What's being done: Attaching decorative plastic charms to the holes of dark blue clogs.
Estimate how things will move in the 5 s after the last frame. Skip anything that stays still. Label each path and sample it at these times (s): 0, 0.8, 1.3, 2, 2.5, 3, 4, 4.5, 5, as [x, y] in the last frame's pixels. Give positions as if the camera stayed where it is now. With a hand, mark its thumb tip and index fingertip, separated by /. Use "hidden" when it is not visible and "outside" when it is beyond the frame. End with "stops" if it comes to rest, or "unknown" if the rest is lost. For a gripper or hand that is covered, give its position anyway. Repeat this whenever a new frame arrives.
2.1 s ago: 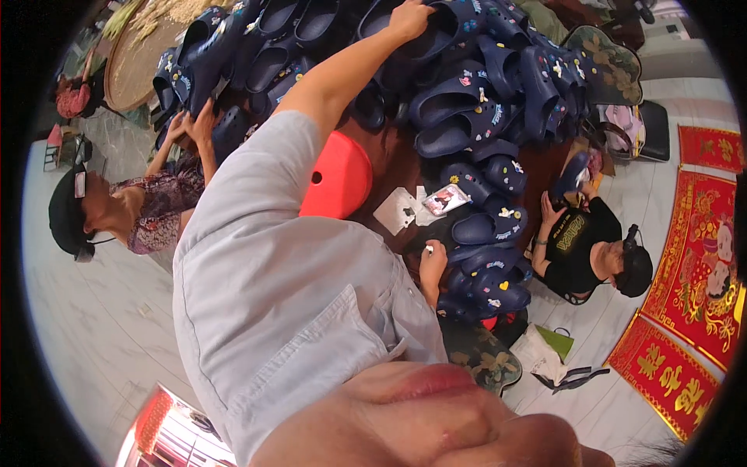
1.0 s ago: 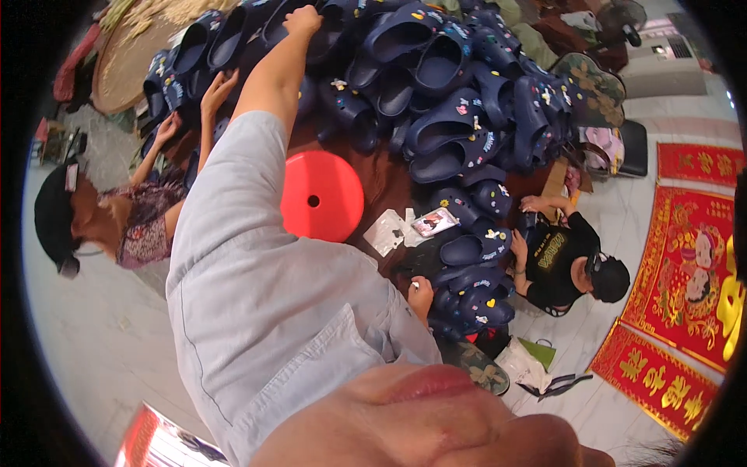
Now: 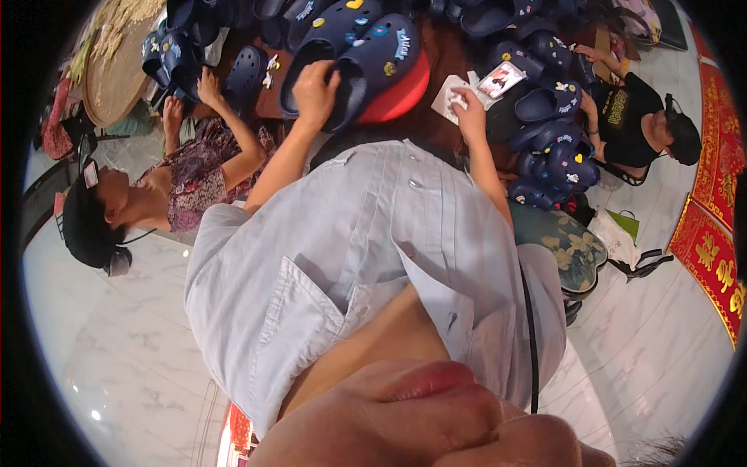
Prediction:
dark blue clog: [327, 42] [342, 50] [342, 46] [343, 45] [343, 42] [345, 43] [348, 61] stops
dark blue clog: [371, 65] [395, 51] [394, 60] [397, 47] [396, 62] [395, 67] [383, 77] [382, 76] [372, 83]
white cartoon charm: [464, 133] [383, 94] stops
light blue lettering charm: [403, 44] [407, 29] [405, 18] [380, 91] [376, 112] stops
yellow heart charm: [355, 4] [334, 17] stops
round yellow-green charm: [319, 22] [325, 37] stops
left hand: [337, 73]/[332, 64] [383, 70]/[364, 64] [380, 70]/[366, 59] [382, 71]/[368, 59] [381, 72]/[366, 64] [378, 72]/[365, 61] [338, 30]/[316, 37] [333, 29]/[323, 32] [326, 34]/[319, 39]
right hand: [453, 105]/[453, 91] [397, 82]/[399, 71] [406, 20]/[418, 12] [386, 89]/[391, 82] [414, 58]/[414, 46] [410, 56]/[414, 49] [394, 32]/[393, 16] [390, 35]/[393, 27] [384, 34]/[384, 29]

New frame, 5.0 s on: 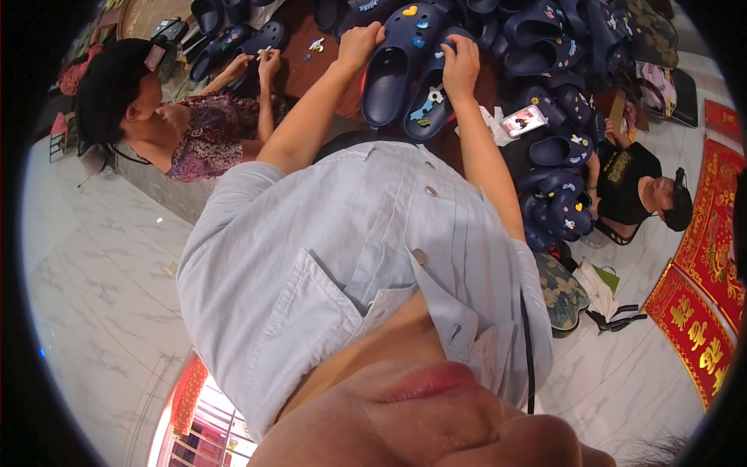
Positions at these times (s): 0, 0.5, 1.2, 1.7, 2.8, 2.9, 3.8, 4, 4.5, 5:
dark blue clog: [437, 79] [439, 78] [439, 78] [439, 78] [446, 89] [444, 88] [440, 84] [441, 85] [448, 66] [448, 66]
left hand: [386, 31]/[377, 33] [377, 28]/[372, 29] [396, 100]/[390, 90] [409, 97]/[404, 87] [426, 25]/[421, 26] [424, 24]/[419, 24] [426, 30]/[416, 26] [420, 17]/[412, 18] [395, 98]/[399, 93] [403, 102]/[401, 87]
right hand: [443, 47]/[445, 42] [423, 57]/[418, 46] [421, 62]/[420, 52] [429, 102]/[424, 94] [433, 62]/[431, 54] [434, 60]/[431, 53] [436, 61]/[430, 54] [437, 65]/[431, 57] [425, 110]/[420, 100] [425, 24]/[420, 5]

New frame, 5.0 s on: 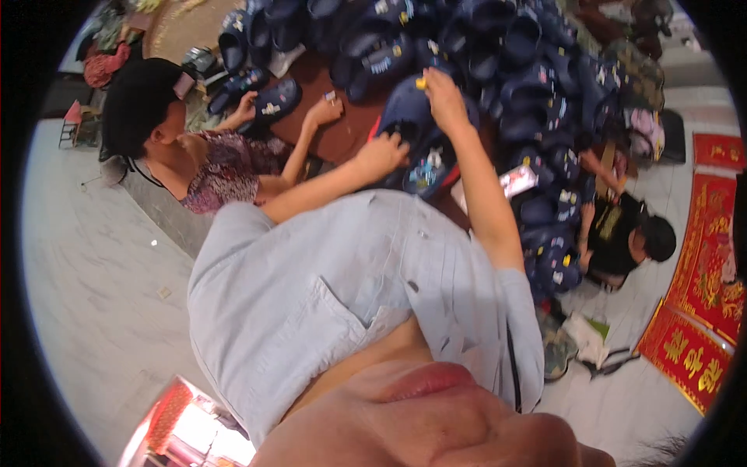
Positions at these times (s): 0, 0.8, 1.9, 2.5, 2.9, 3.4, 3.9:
dark blue clog: [400, 119] [402, 122] [406, 119] [407, 129] [407, 129] [407, 129] [405, 135]
white cartoon charm: [434, 160] [434, 160] [434, 160] [431, 151] [430, 145] [428, 138] hidden
yellow heart charm: [420, 84] hidden [426, 175] stops
left hand: [405, 166]/[404, 150] [426, 153]/[415, 145] [433, 147]/[412, 141] [370, 136]/[382, 124] [378, 131]/[388, 121] [418, 139]/[421, 127] [396, 82]/[398, 87]
right hand: [429, 91]/[426, 73] [415, 92]/[428, 80] [430, 180]/[435, 175] [439, 160]/[436, 148] [439, 160]/[435, 147] [439, 144]/[441, 135] [412, 128]/[431, 104]

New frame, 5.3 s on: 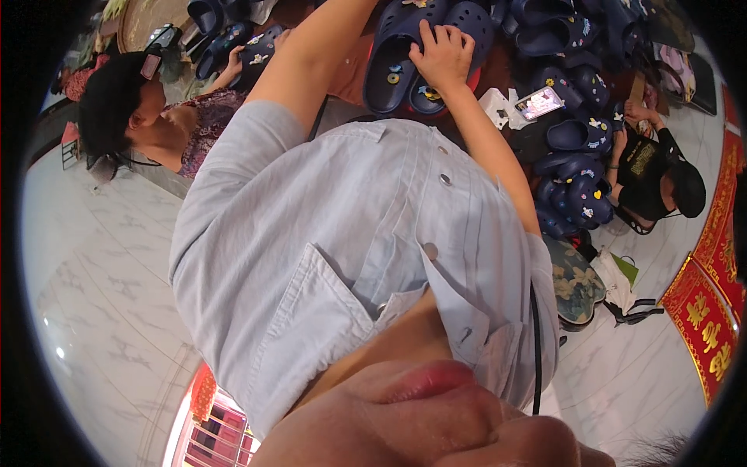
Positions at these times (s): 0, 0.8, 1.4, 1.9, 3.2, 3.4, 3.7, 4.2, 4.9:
dark blue clog: [397, 53] [401, 55] [406, 38] stops
light blue lettering charm: hidden hidden [436, 83] [441, 71] [482, 14] [480, 15] [480, 18] [477, 23] [477, 25]
left hand: [420, 4]/outside [410, 11]/outside [395, 84]/[402, 75] [399, 87]/[401, 79] [432, 71]/[441, 60] [434, 71]/[443, 60] [431, 69]/[443, 57] [428, 71]/[444, 62] [398, 71]/[407, 60]
right hand: [415, 44]/[425, 24] [424, 44]/[435, 26] [452, 79]/[449, 68] [453, 84]/[452, 79] [487, 28]/[487, 25] [485, 29]/[487, 26] [492, 23]/[495, 14] [487, 34]/[494, 24] [433, 79]/[428, 69]

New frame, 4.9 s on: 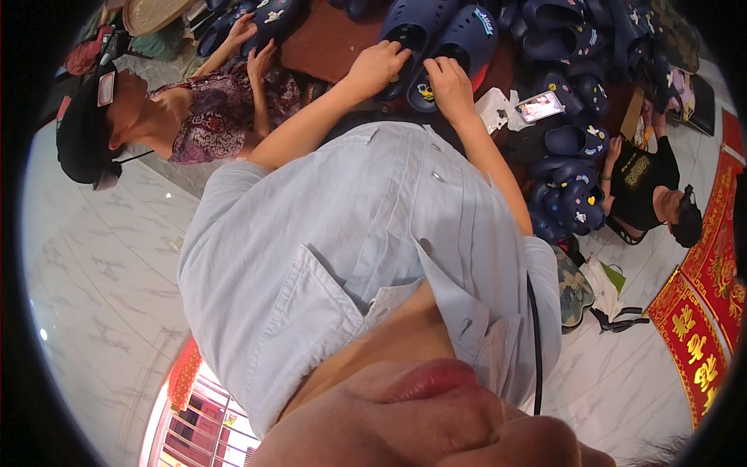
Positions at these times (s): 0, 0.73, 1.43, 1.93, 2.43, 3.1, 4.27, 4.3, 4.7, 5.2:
dark blue clog: [409, 28] [402, 43] [404, 46] [404, 46] [405, 45] [404, 36] [401, 47] stops
round yellow-green charm: hidden [390, 85] [390, 85] [390, 85] [390, 85] hidden [392, 20] stops
left hand: [397, 66]/[406, 55] [382, 7]/outside [393, 13]/[393, 9] [391, 18]/[397, 10] [384, 22]/[399, 12] [391, 88]/[398, 80] [394, 22]/[382, 19] [394, 22]/[381, 20] [389, 26]/[378, 24] [393, 30]/[387, 21]
right hand: [433, 77]/[428, 66] [434, 56]/[439, 38] [421, 53]/[431, 34] stops

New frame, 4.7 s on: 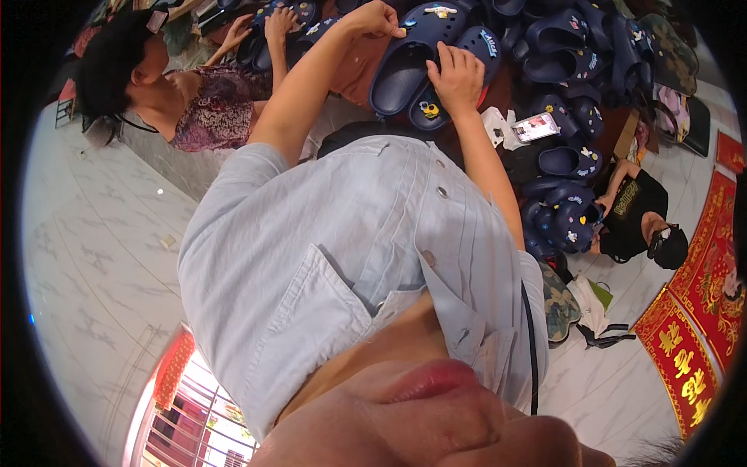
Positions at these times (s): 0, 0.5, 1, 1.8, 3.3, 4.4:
yellow heart charm: [431, 111] [431, 111] [431, 111] [431, 111] hidden [489, 72]
left hand: [402, 37]/[391, 34] [406, 41]/[401, 32] [402, 41]/[399, 34] [381, 45]/[396, 26] [449, 70]/[465, 56] unknown
right hand: [431, 63]/[442, 46] [432, 65]/[443, 47] [431, 65]/[442, 48] [452, 69]/[458, 55] [428, 120]/[424, 109] [492, 73]/[494, 75]

